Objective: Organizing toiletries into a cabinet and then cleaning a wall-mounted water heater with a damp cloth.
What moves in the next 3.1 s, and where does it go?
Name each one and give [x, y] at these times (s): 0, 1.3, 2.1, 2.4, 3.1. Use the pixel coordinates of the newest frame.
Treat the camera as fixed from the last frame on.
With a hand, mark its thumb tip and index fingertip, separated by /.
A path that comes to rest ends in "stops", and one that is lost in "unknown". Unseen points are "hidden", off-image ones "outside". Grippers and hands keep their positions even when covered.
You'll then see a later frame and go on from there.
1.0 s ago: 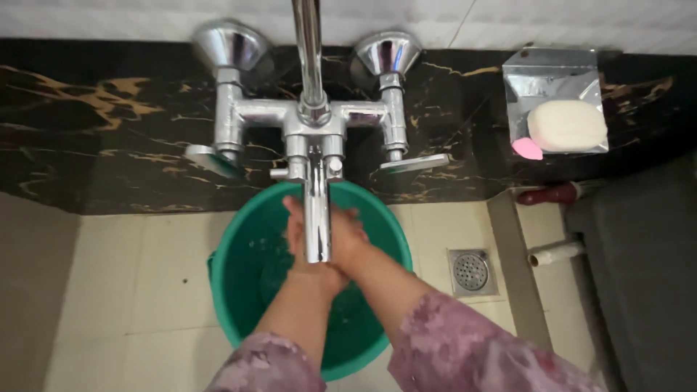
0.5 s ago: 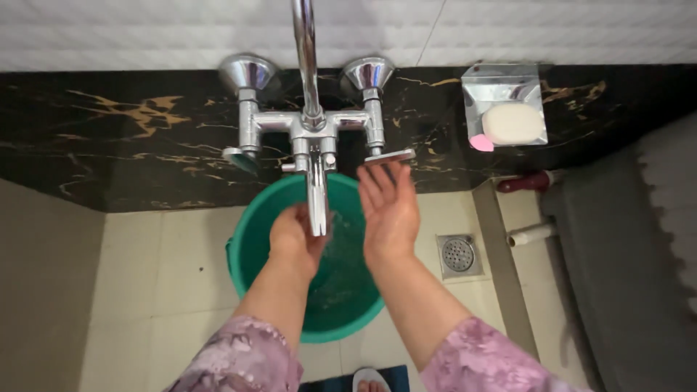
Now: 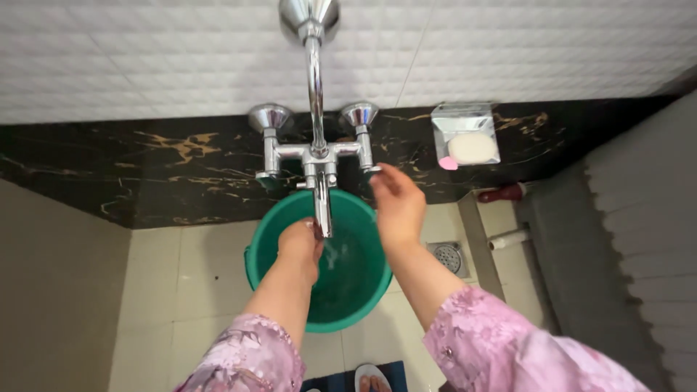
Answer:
left hand: [312, 221]/[319, 220] outside unknown
right hand: [378, 180]/[383, 166] outside unknown

